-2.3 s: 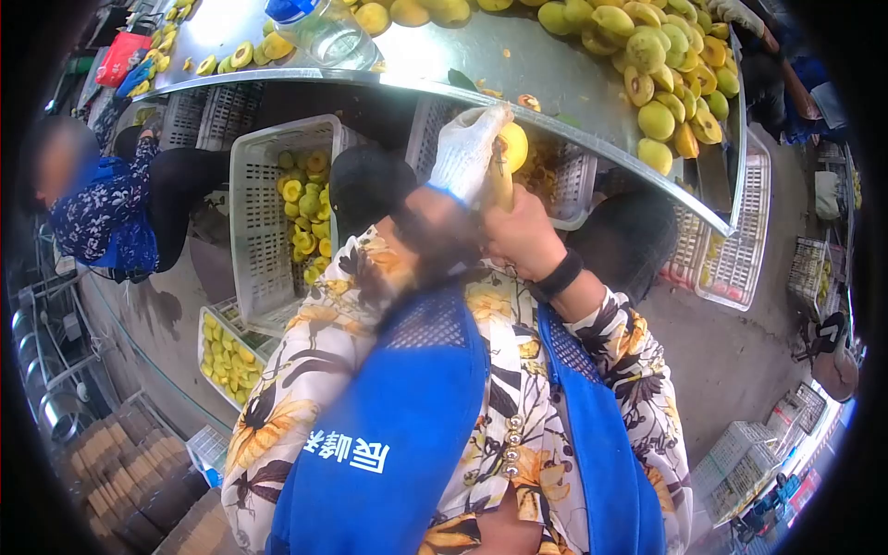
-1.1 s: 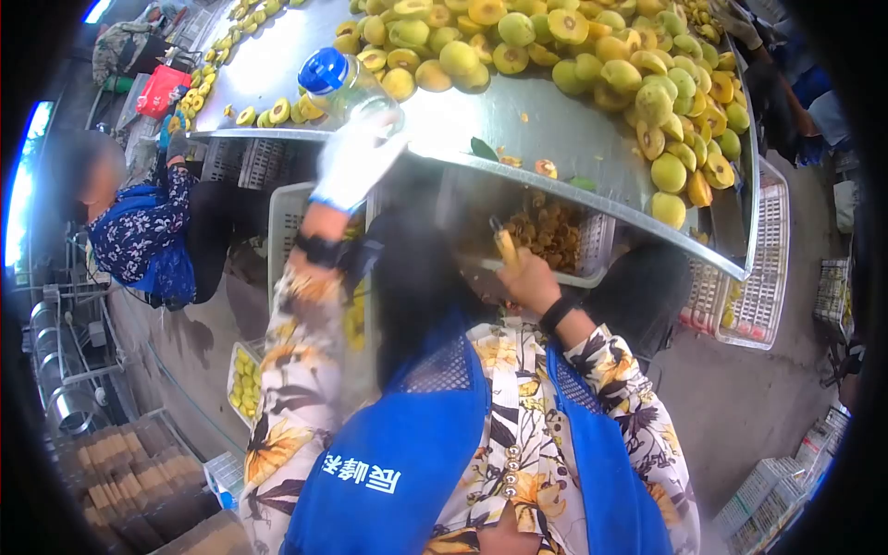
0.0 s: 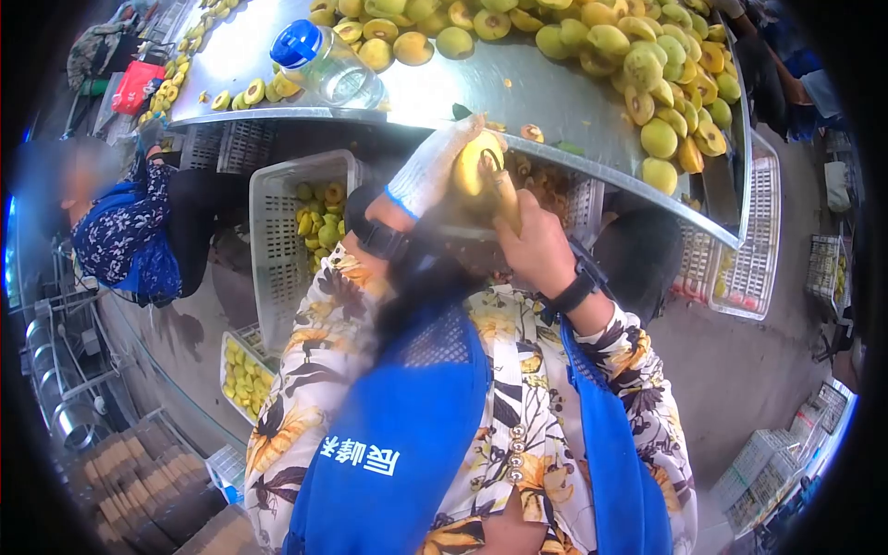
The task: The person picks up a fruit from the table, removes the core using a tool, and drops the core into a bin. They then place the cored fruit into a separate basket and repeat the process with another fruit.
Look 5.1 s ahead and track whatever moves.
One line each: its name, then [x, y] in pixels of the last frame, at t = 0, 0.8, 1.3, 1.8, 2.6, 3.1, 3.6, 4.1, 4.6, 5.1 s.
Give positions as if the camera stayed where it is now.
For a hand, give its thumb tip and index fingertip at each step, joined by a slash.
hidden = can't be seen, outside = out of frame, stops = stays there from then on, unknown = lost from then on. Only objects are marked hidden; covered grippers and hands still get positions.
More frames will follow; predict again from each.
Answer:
wooden-handled coring tool: [504, 191] [519, 160] [512, 196] [503, 213] [507, 217] [499, 221] [491, 219] [521, 222] [525, 208] [517, 223]
yellow-green peach half: [477, 164] [488, 185] [492, 177] [500, 188] [505, 189] [501, 195] [501, 194] [515, 192] [536, 179] [527, 195]
left hand: [474, 120]/[499, 138] [467, 147]/[499, 154] [468, 155]/[485, 147] [493, 162]/[506, 164] [494, 157]/[508, 169] [496, 162]/[505, 169] [499, 158]/[509, 173] [518, 157]/[522, 168] [532, 149]/[544, 156] [528, 165]/[530, 172]
right hand: [499, 218]/[514, 209] [508, 184]/[517, 155] [505, 223]/[521, 210] [506, 242]/[517, 231] [491, 247]/[492, 239] [485, 250]/[487, 244] [484, 241]/[491, 239] [513, 260]/[508, 252] [518, 236]/[525, 222] [494, 250]/[494, 253]

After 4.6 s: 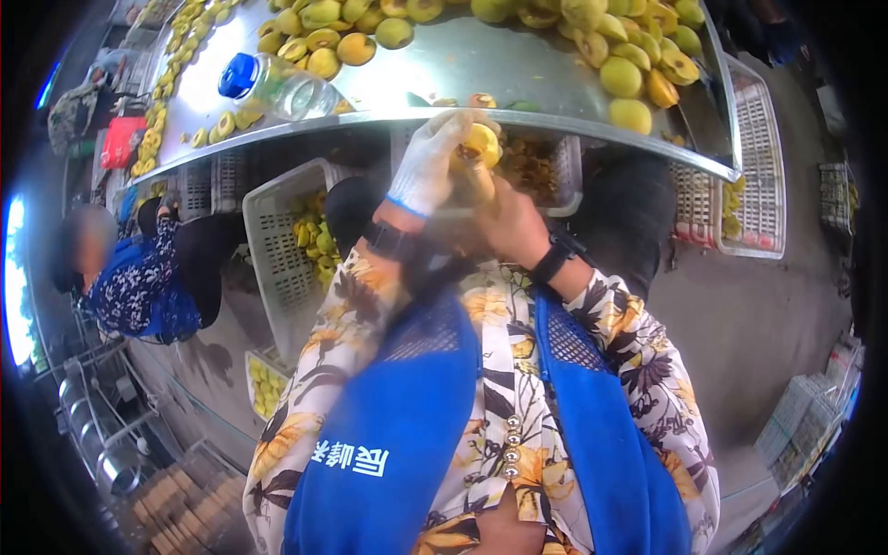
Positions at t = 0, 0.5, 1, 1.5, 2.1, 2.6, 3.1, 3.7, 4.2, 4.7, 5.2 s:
wooden-handled coring tool: [480, 178] [470, 194] [462, 194] [451, 200] [439, 192] [466, 187] [481, 156] [455, 172] [454, 194] [445, 194] [452, 197]
yellow-green peach half: [479, 146] [476, 164] [456, 163] [460, 172] [387, 155] hidden hidden hidden hidden hidden hidden
yellow-green peach half: [355, 49] [355, 49] [355, 49] [355, 49] [355, 49] [355, 49] [379, 56] [430, 148] [440, 167] [425, 163] [446, 167]
left hand: [463, 117]/[484, 121] [469, 133]/[475, 140] [435, 130]/[457, 137] [437, 142]/[459, 150] [366, 138]/[384, 132] [324, 80]/[315, 73] [359, 44]/[368, 36] [405, 137]/[412, 119] [417, 143]/[437, 138] [403, 141]/[416, 141] [411, 131]/[439, 138]
right hand: [477, 207]/[485, 192] [451, 226]/[453, 229] [455, 216]/[465, 210] [443, 234]/[448, 231] [430, 229]/[426, 223] [460, 213]/[467, 204] [471, 179]/[487, 160] [451, 199]/[469, 186] [465, 219]/[475, 207] [451, 219]/[461, 210] [456, 222]/[467, 213]

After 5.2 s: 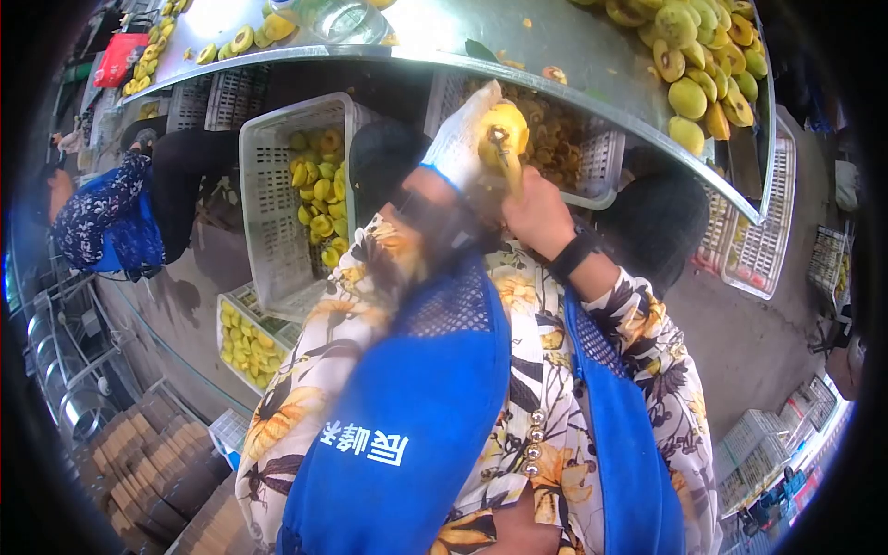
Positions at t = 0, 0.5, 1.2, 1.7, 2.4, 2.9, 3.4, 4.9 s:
wooden-handled coring tool: [509, 166] [511, 171] [497, 180] [500, 183] [496, 185] [502, 177] [524, 183] [520, 114]
yellow-green peach half: outside outside outside outside outside outside outside [500, 78]
left hand: [484, 84]/[509, 99] [499, 99]/[509, 107] [492, 111]/[496, 117] [486, 107]/[499, 120] [484, 108]/[510, 125] [483, 96]/[500, 107] [480, 83]/[509, 92] [476, 40]/[504, 51]
right hand: [508, 195]/[520, 187] [499, 203]/[501, 204] [488, 213]/[488, 212] [492, 214]/[492, 213] [486, 216]/[486, 212] [496, 209]/[493, 206] [507, 218]/[500, 208] [520, 145]/[537, 137]

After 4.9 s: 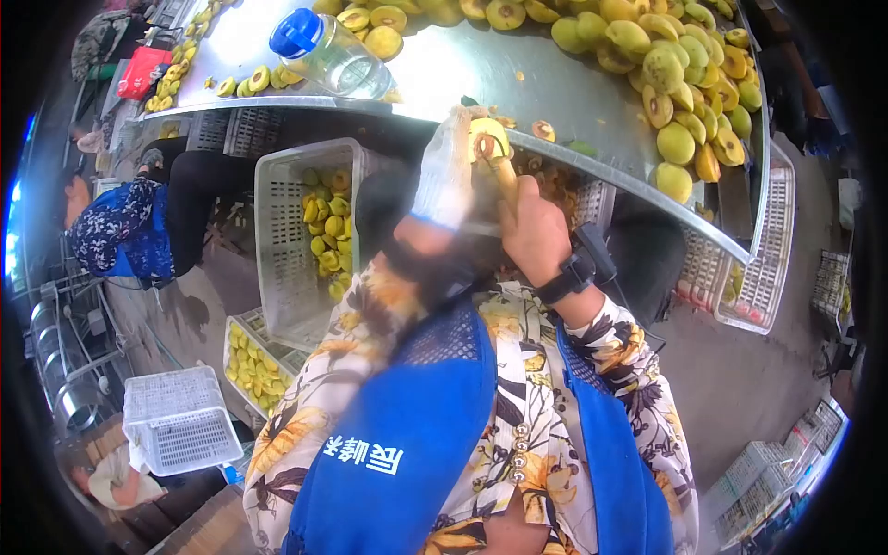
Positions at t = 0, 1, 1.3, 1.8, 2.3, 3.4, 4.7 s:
wooden-handled coring tool: [504, 175] [506, 186] [505, 193] [501, 184] [497, 191] [524, 184] [501, 219]
yellow-green peach half: [487, 140] [496, 155] [501, 162] [492, 154] [492, 161] [484, 173] [504, 185]
left hand: [460, 111]/[488, 117] [473, 132]/[493, 128] [489, 140]/[502, 137] [471, 128]/[486, 127] [480, 135]/[497, 138] [446, 134]/[489, 144] [501, 150]/[509, 161]
right hand: [503, 204]/[519, 195] [505, 220]/[518, 213] [504, 231]/[516, 222] [503, 213]/[516, 206] [501, 224]/[512, 215] [507, 204]/[529, 194] [492, 240]/[499, 241]

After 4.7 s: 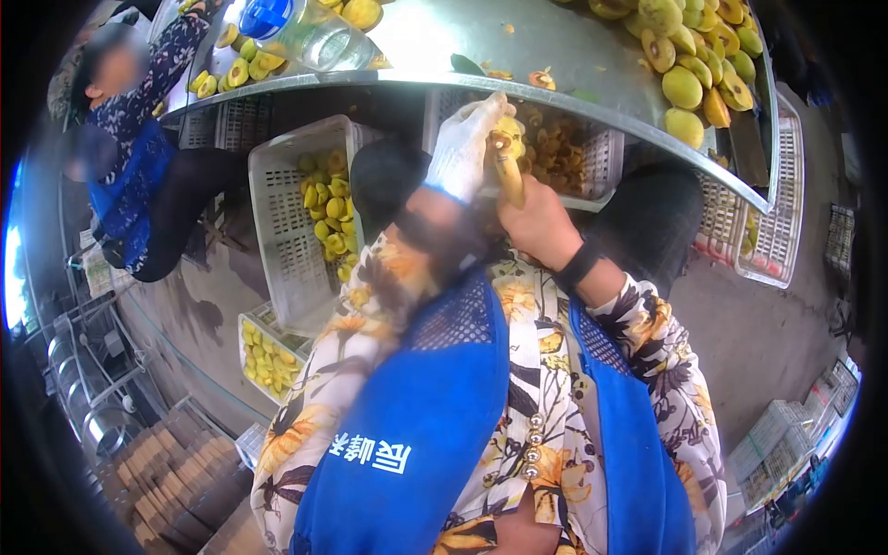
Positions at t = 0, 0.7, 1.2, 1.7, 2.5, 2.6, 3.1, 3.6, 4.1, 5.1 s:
wooden-handled coring tool: [508, 175] [506, 184] [515, 170] [527, 175] [554, 148] [548, 134] [545, 163] [524, 183] [518, 185] [504, 199]
yellow-green peach half: [506, 139] [512, 141] [352, 126] hidden hidden hidden hidden hidden hidden hidden
yellow-green peach half: hidden hidden outside outside [467, 43] [483, 71] [511, 123] [522, 141] [515, 148] [342, 150]
left hand: [499, 100]/[509, 112] [503, 97]/[516, 112] [314, 99]/[347, 97] outside [431, 17]/[455, 22] [452, 25]/[490, 39] [486, 91]/[514, 84] [508, 106]/[523, 108] [505, 111]/[519, 113] [340, 124]/[336, 124]
right hand: [500, 199]/[508, 199] [487, 216]/[491, 211] [505, 195]/[517, 180] [520, 203]/[536, 191] [545, 171]/[557, 148] [542, 158]/[556, 139] [533, 188]/[552, 180] [514, 212]/[532, 205] [514, 216]/[519, 210] [507, 225]/[511, 211]

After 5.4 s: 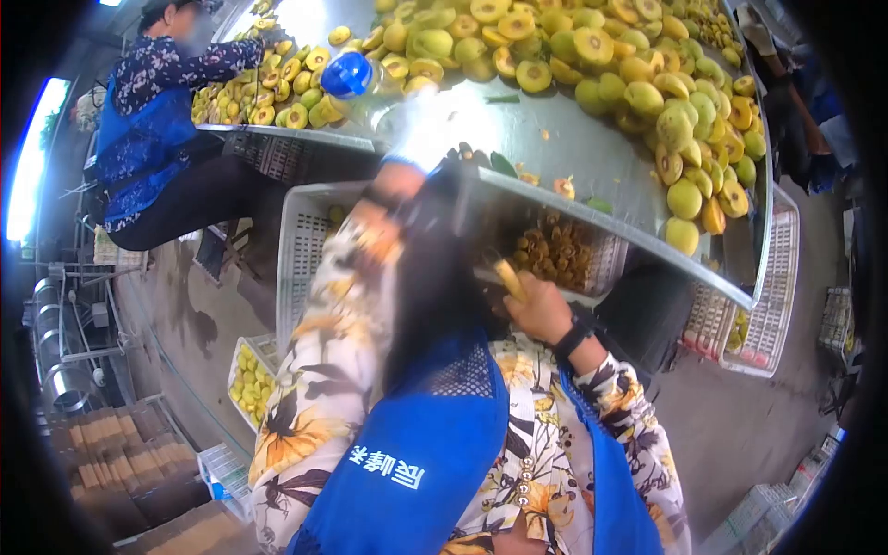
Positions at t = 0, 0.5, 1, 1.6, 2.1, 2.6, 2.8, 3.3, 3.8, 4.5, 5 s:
wooden-handled coring tool: [509, 279] [524, 263] [574, 217] [541, 243] [529, 260] [535, 262] [536, 256] [528, 265] [522, 262] [507, 259] [505, 274]
yellow-green peach half: [420, 89] [460, 135] [521, 216] [506, 229] [519, 231] [531, 241] [528, 228] [530, 238] [523, 227] [507, 234] [508, 247]
left hand: [457, 116]/[452, 108] [484, 101]/[477, 91] [501, 169]/[541, 186] [470, 195]/[508, 199] [487, 204]/[520, 204] [518, 207]/[538, 223] [502, 201]/[529, 205] [524, 204]/[536, 220] [524, 208]/[525, 205] [495, 203]/[512, 213] [504, 213]/[513, 225]
right hand: [504, 297]/[515, 285] [519, 284]/[528, 269] [546, 238]/[568, 217] [520, 257]/[530, 261] [522, 283]/[540, 279] [538, 291]/[546, 282] [535, 282]/[547, 275] [525, 297]/[537, 285] [510, 289]/[511, 287] [503, 286]/[510, 277] [499, 298]/[505, 294]

